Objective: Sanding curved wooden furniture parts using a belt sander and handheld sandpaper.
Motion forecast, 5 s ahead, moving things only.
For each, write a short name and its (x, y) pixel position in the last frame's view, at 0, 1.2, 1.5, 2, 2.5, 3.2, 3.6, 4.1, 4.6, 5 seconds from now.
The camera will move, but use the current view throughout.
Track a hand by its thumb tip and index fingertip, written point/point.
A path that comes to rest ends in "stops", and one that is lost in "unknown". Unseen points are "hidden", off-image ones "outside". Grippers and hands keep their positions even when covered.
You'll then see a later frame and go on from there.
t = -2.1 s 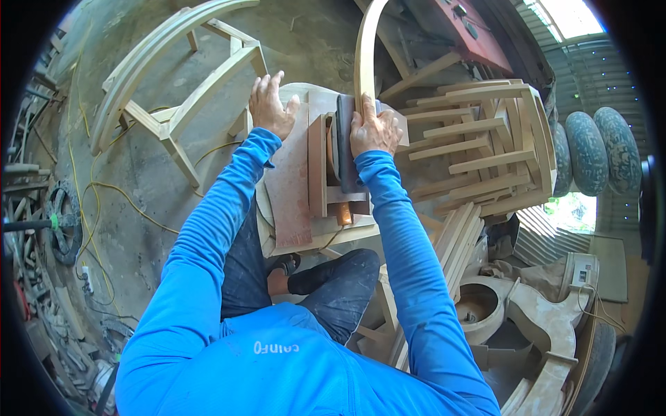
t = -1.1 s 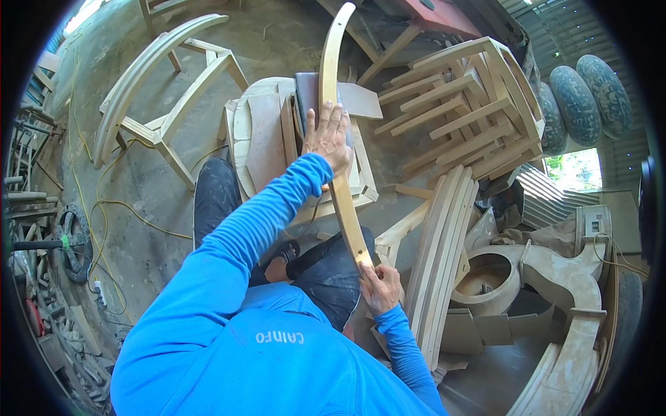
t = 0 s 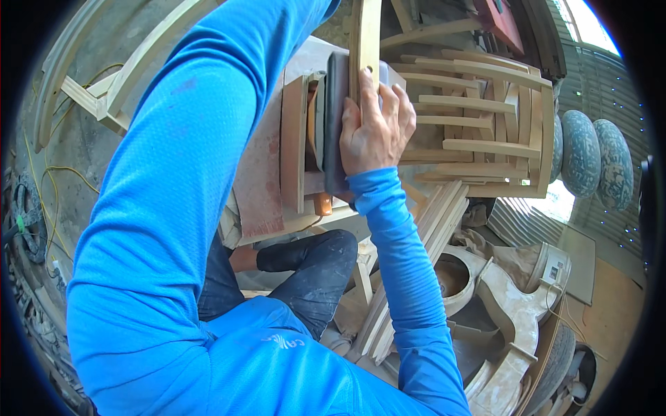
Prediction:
long curved wooden rail: (368, 8) (356, 182) (331, 228) (345, 153) (350, 67) (331, 248) (333, 240) (333, 225) (339, 222) (352, 115)
left hand: outside (365, 178)/(364, 128) (355, 162)/(359, 107) (367, 46)/(369, 2) outside (347, 203)/(346, 149) (354, 171)/(359, 116) (355, 124)/(362, 71) (360, 132)/(366, 79) (373, 14)/outside
right hand: (351, 107)/(365, 74) (341, 287)/(357, 264) (342, 336)/(351, 322) (359, 301)/(370, 285) (365, 240)/(382, 222) (363, 340)/(369, 331) (367, 338)/(372, 332) (361, 330)/(367, 325) (365, 338)/(376, 327) (356, 295)/(369, 279)

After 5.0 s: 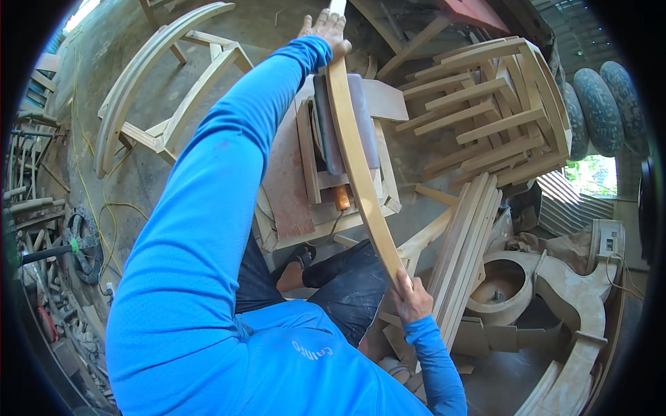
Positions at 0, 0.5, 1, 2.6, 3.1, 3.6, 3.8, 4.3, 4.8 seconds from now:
long curved wooden rail: (346, 120) (340, 114) (352, 192) (338, 39) (338, 22) (337, 69) (357, 112) (349, 55) (357, 7)
left hand: (345, 43)/(340, 16) (347, 94)/(336, 57) (358, 160)/(349, 120) (356, 36)/(343, 10) (354, 24)/(341, 3) (349, 85)/(337, 52) (364, 148)/(352, 111) (359, 88)/(349, 54) (318, 88)/(300, 55)
right hand: (392, 291)/(399, 269) (372, 258)/(385, 229) (382, 329)/(397, 308) (347, 139)/(346, 116) (343, 92)/(344, 71) (353, 198)/(354, 172) (363, 264)/(367, 242) (354, 193)/(355, 168) (344, 106)/(345, 84)

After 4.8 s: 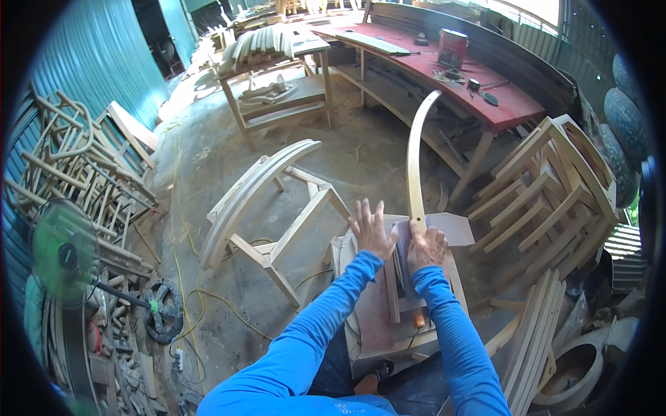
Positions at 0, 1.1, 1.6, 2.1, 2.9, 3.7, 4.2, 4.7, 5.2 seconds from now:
long curved wooden rail: (413, 156) (453, 263) (507, 355) (441, 385) (428, 355) (418, 371) (423, 354) (420, 340) (423, 344)
left hand: (394, 229)/(378, 202) (462, 337)/(457, 315) (454, 359)/(452, 343) (428, 366)/(443, 351) (409, 243)/(402, 213) (406, 259)/(403, 228) (412, 252)/(409, 221) (402, 228)/(396, 199) (417, 270)/(411, 239)
right hand: (414, 242)/(414, 224) (416, 389)/(433, 379) (488, 408)/(513, 403) outside (449, 415)/(463, 403) outside outside/(461, 412) (436, 397)/(452, 374) (433, 414)/(451, 390)

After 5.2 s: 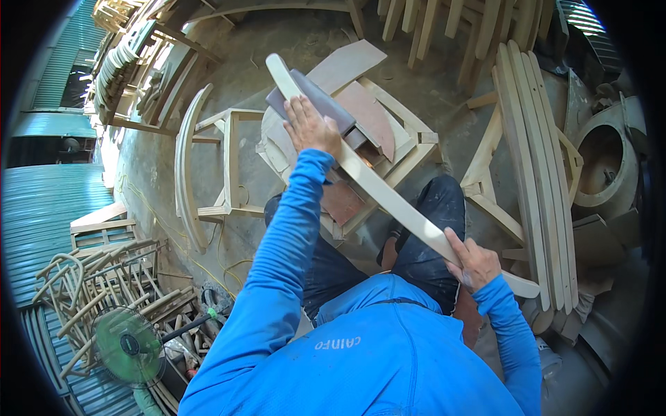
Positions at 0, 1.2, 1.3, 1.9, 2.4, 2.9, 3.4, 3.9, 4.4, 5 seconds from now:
long curved wooden rail: (379, 190) (368, 190) (359, 175) (278, 90) (336, 148) (319, 127) (281, 86) (257, 66) (241, 63) (299, 91)
left hand: (327, 119)/(299, 97) (348, 147)/(317, 121) (342, 137)/(311, 112) (276, 66)/(252, 56) (336, 125)/(302, 105) (320, 107)/(289, 89) (283, 65)/(259, 53) (263, 49)/(243, 42) (261, 51)/(237, 47) (317, 83)/(292, 65)
right hand: (449, 265)/(448, 230) (470, 292)/(463, 270) (472, 288)/(465, 265) (377, 182)/(359, 151) (426, 247)/(412, 215) (421, 238)/(413, 209) (370, 174)/(355, 146) (329, 135)/(303, 114) (300, 108)/(283, 93) (377, 190)/(358, 168)

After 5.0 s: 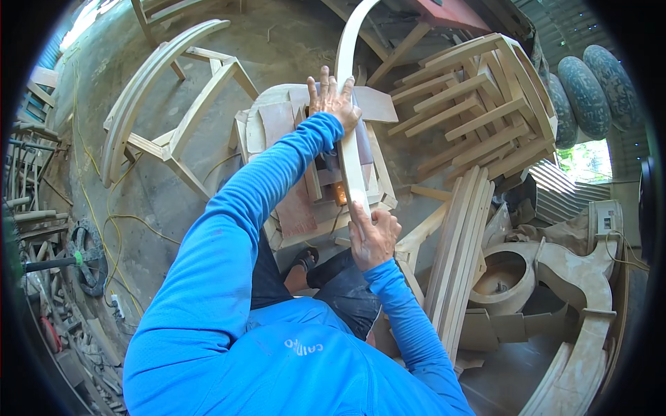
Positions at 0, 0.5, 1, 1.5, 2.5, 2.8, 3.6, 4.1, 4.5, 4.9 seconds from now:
long curved wooden rail: (344, 104) (335, 54) (324, 27) (333, 81) (342, 143) (319, 75) (350, 189) (359, 270) (351, 219) (342, 146)
left hand: (354, 107)/(346, 76) (336, 56)/(322, 25) (295, 80)/(286, 52) (338, 62)/(326, 39) (338, 104)/(335, 72) (315, 47)/(310, 30) (335, 86)/(329, 57) (354, 194)/(347, 154) (337, 120)/(332, 85) (327, 48)/(320, 25)
right hand: (354, 226)/(355, 201) (338, 145)/(337, 120) (338, 103)/(335, 81) (365, 205)/(359, 184) (388, 280)/(403, 254) (369, 206)/(385, 176) (409, 314)/(414, 293) (426, 364)/(429, 357) (418, 343)/(428, 323) (401, 290)/(414, 275)

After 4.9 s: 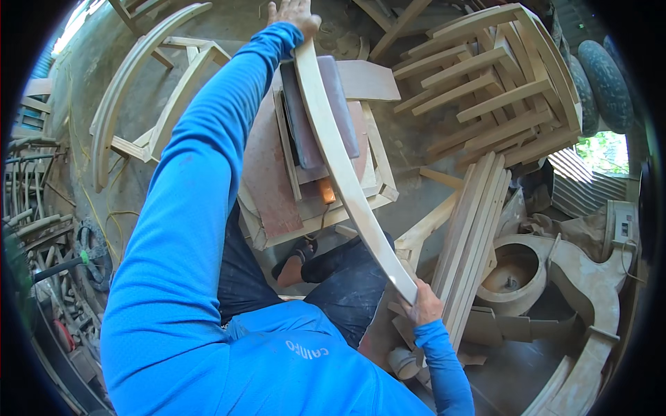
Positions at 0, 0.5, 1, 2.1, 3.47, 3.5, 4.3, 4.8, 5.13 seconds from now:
long curved wooden rail: (328, 135) (311, 61) (337, 191) (309, 28) (357, 197) (359, 199) (391, 237) (353, 136) (322, 71)
left hand: (310, 19)/outside (310, 20)/outside (344, 161)/(326, 119) (325, 19)/outside (353, 176)/(347, 161) (349, 158)/(356, 161) (407, 249)/(411, 203) (345, 88)/(338, 59) (312, 26)/(306, 14)
right hand: (398, 296)/(414, 281) (364, 204)/(387, 192) (380, 324)/(396, 308) (325, 137)/(350, 122) (371, 332)/(381, 316) (371, 337)/(382, 321) (381, 354)/(389, 349) (368, 287)/(385, 275) (349, 198)/(372, 169)

